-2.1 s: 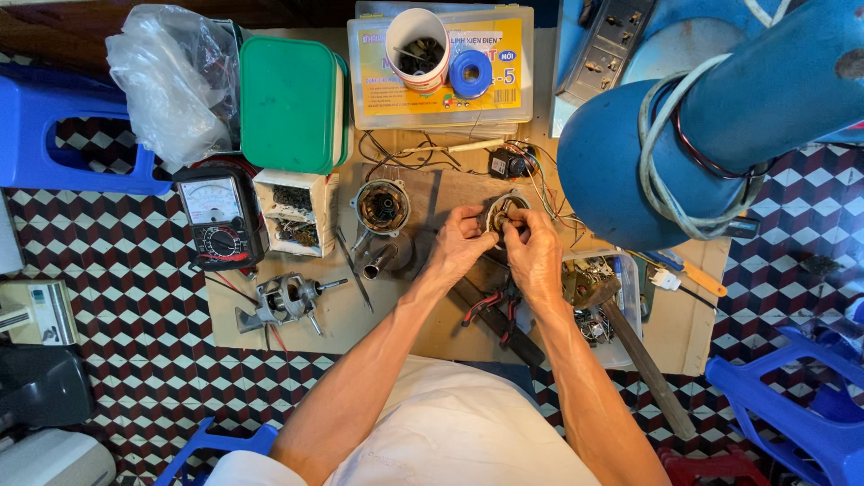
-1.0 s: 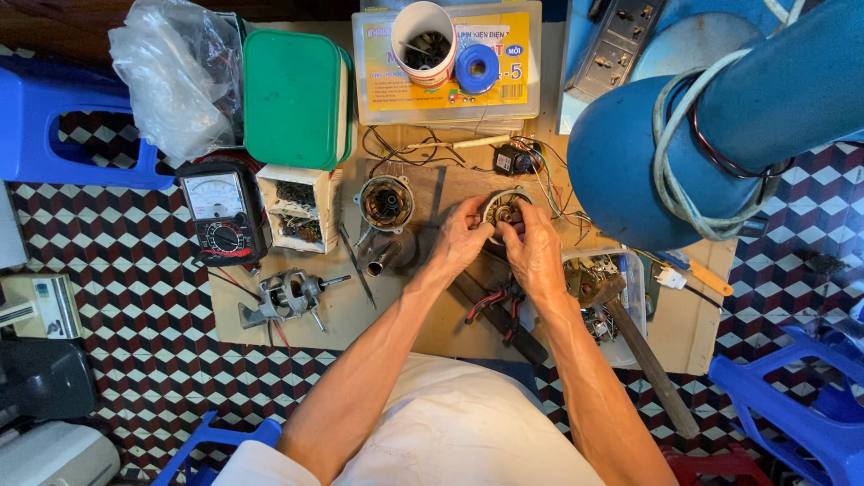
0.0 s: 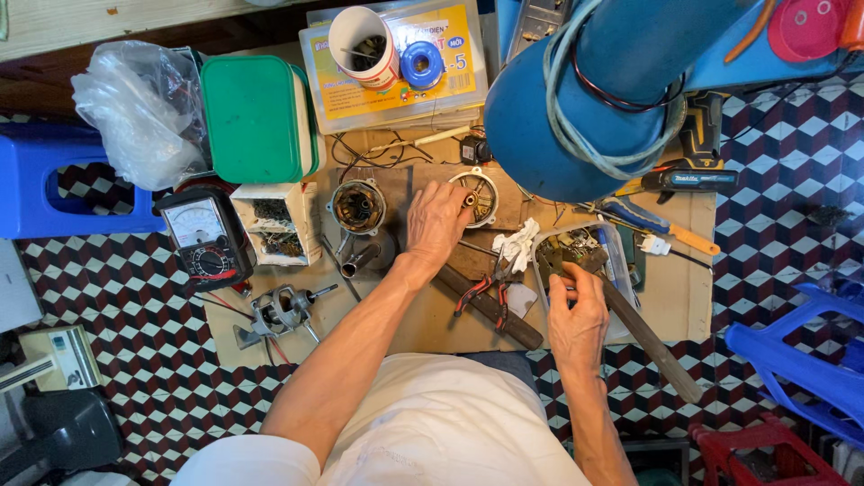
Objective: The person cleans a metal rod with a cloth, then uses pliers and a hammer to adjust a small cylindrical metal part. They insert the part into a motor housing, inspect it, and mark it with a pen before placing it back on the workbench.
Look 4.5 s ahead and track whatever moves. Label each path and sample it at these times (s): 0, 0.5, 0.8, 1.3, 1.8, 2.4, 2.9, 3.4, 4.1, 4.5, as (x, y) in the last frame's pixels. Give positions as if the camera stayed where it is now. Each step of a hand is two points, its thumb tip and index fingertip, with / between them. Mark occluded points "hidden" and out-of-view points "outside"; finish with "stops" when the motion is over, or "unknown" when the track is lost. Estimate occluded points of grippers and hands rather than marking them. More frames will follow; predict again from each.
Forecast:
small cylindrical metal bushing: (470, 200) (470, 202) (470, 204) (486, 207) (490, 206) (489, 209) (509, 198) hidden hidden hidden
left hand: (469, 210)/(469, 191) (471, 206)/(469, 193) (468, 211)/(468, 196) (482, 219)/(484, 199) (483, 218)/(482, 192) (471, 210)/(487, 201) (490, 200)/(508, 190) (511, 187)/(527, 172) (495, 182)/(512, 171) (494, 184)/(506, 175)
right hand: (556, 278)/(567, 264) (492, 209)/(497, 197) (512, 211)/(512, 199) (510, 211)/(499, 200) (500, 214)/(500, 202) (489, 220)/(494, 200) (506, 211)/(515, 190) (529, 195)/(539, 182) (516, 192)/(525, 174) (513, 192)/(520, 176)

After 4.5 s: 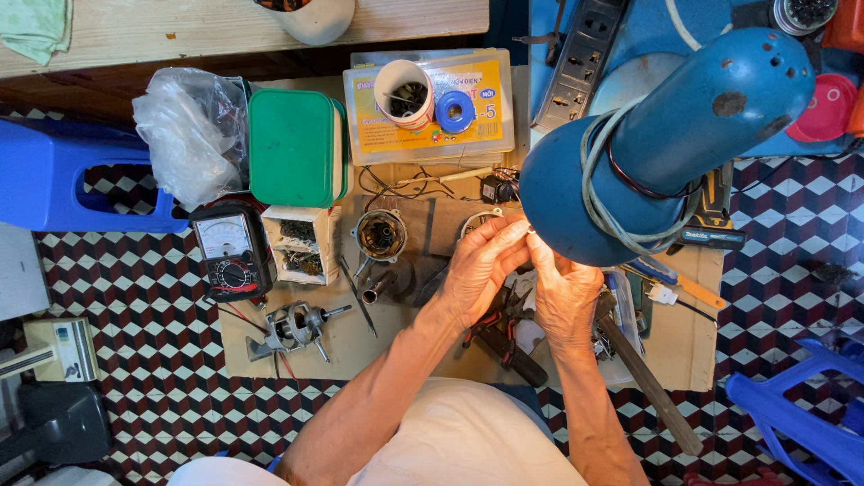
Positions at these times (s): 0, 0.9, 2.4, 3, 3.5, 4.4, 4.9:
small cylindrical metal bushing: hidden (530, 229) (517, 237) (516, 231) (489, 242) (409, 273) (322, 326)
left hand: (514, 228)/(526, 221) (517, 230)/(528, 214) (507, 224)/(515, 227) (508, 239)/(508, 219) (486, 253)/(472, 224) (412, 285)/(385, 255) (329, 339)/(291, 325)
right hand: (532, 239)/(540, 224) (538, 233)/(540, 220) (523, 243)/(522, 234) (517, 254)/(520, 225) (533, 309)/(533, 292) (561, 347)/(575, 331) (522, 308)/(532, 270)

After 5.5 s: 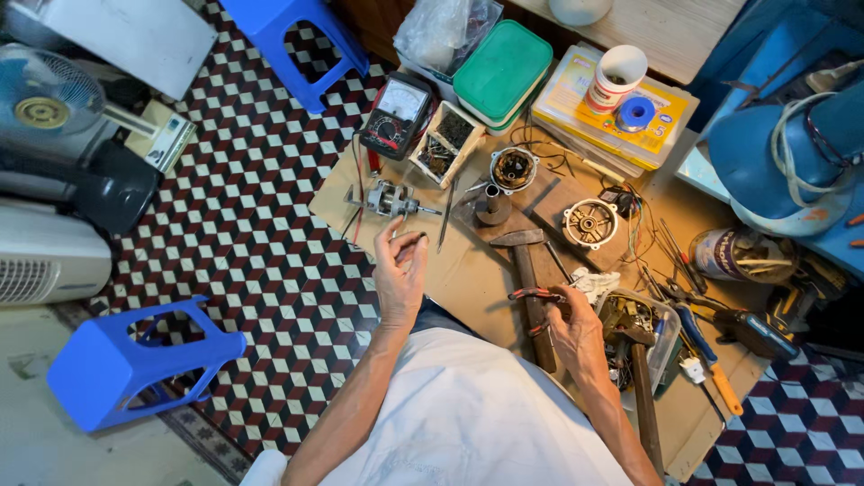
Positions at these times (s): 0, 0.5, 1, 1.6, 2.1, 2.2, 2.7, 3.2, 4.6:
small cylindrical metal bushing: (421, 236) (575, 226) (647, 241) (627, 231) (635, 243) (636, 245) (634, 252) (632, 275) (643, 247)
left hand: (423, 243)/(401, 221) (571, 232)/(572, 195) (638, 248)/(643, 211) (623, 239)/(617, 201) (631, 251)/(629, 213) (631, 252)/(630, 215) (628, 259)/(629, 222) (622, 282)/(629, 245) (636, 256)/(649, 223)
right hand: (548, 304)/(552, 292) (586, 303)/(584, 301) (694, 369)/(707, 363) (646, 383)/(657, 379) (639, 352)/(669, 350) (634, 349)/(661, 349) (636, 357)/(660, 349) (624, 362)/(626, 363) (683, 309)/(681, 302)

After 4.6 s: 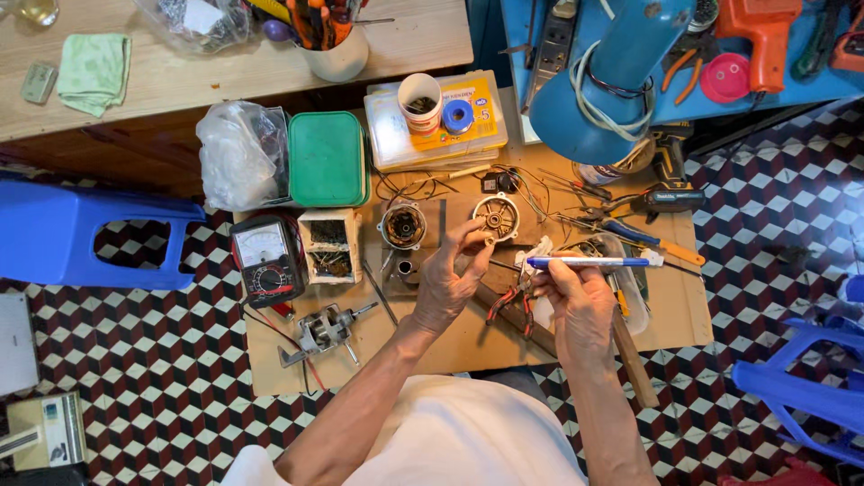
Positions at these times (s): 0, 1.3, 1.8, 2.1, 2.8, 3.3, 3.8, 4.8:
small cylindrical metal bushing: (489, 239) hidden hidden hidden hidden (507, 230) (510, 224) (520, 218)
white and blue marker pen: (594, 262) (549, 232) (546, 231) (567, 246) (523, 224) (546, 221) (551, 224) (563, 224)
blue pen cap: (539, 262) (509, 222) (512, 222) (538, 225) (477, 231) (479, 246) (483, 233) (494, 231)
left hand: (491, 249)/(477, 219) (477, 219)/(493, 220) (497, 203)/(513, 216) (525, 210)/(538, 223) (461, 216)/(480, 219) (475, 225)/(485, 216) (514, 229)/(516, 214) (519, 223)/(524, 203)
right hand: (557, 261)/(553, 255) (533, 229)/(530, 218) (529, 219)/(519, 212) (557, 235)/(553, 224) (489, 242)/(505, 220) (510, 232)/(531, 214) (522, 226)/(533, 211) (534, 215)/(545, 204)

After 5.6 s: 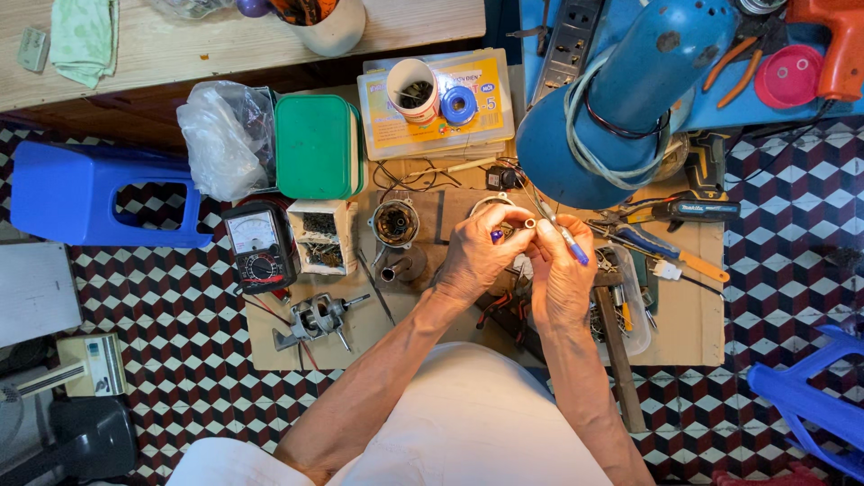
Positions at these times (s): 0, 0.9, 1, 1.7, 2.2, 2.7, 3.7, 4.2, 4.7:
white and blue marker pen: (568, 239) (567, 236) (568, 237) (564, 233) (562, 232) (564, 234) (556, 241) (560, 249) (560, 257)
blue pen cap: (495, 235) (496, 231) (495, 231) (491, 228) (490, 227) (488, 234) (485, 246) (491, 253) (490, 256)
left hand: (530, 229)/(525, 216) (527, 225)/(524, 209) (526, 225)/(524, 209) (526, 222)/(521, 207) (524, 221)/(519, 204) (509, 217)/(515, 214) (511, 219)/(513, 224) (514, 226)/(519, 229) (524, 243)/(526, 234)
right hand: (549, 225)/(561, 216) (539, 224)/(556, 207) (539, 224)/(556, 205) (538, 218)/(553, 193) (534, 220)/(550, 198) (531, 223)/(548, 203) (528, 233)/(546, 213) (533, 239)/(551, 221) (534, 250)/(555, 233)

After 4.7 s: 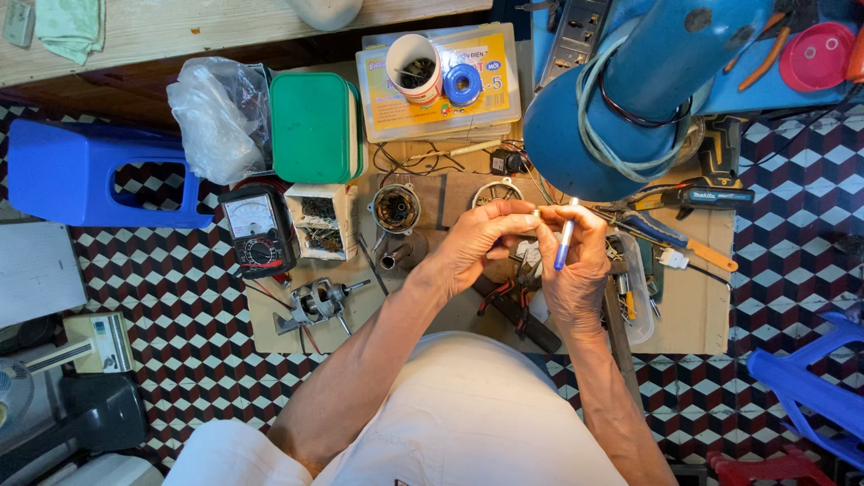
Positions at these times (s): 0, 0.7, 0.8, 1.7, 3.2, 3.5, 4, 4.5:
small cylindrical metal bushing: (536, 215) (530, 220) (528, 220) (516, 213) (515, 215) (515, 216) (520, 212) (520, 210)
white and blue marker pen: (566, 235) (611, 223) (603, 226) (581, 201) (575, 199) (578, 202) (583, 205) (589, 205)
blue pen cap: (493, 235) (491, 239) (490, 239) (488, 237) (486, 240) (486, 240) (487, 228) (489, 215)
left hand: (529, 220)/(531, 212) (521, 211)/(526, 208) (518, 209)/(523, 206) (508, 206)/(515, 209) (507, 206)/(511, 211) (508, 202)/(510, 213) (514, 219)/(518, 209) (519, 222)/(514, 190)
right hand: (538, 227)/(561, 210) (607, 215)/(593, 202) (582, 208)/(585, 199) (565, 195)/(560, 190) (556, 195)/(551, 192) (560, 197)/(557, 193) (566, 200)/(560, 197) (571, 200)/(568, 196)

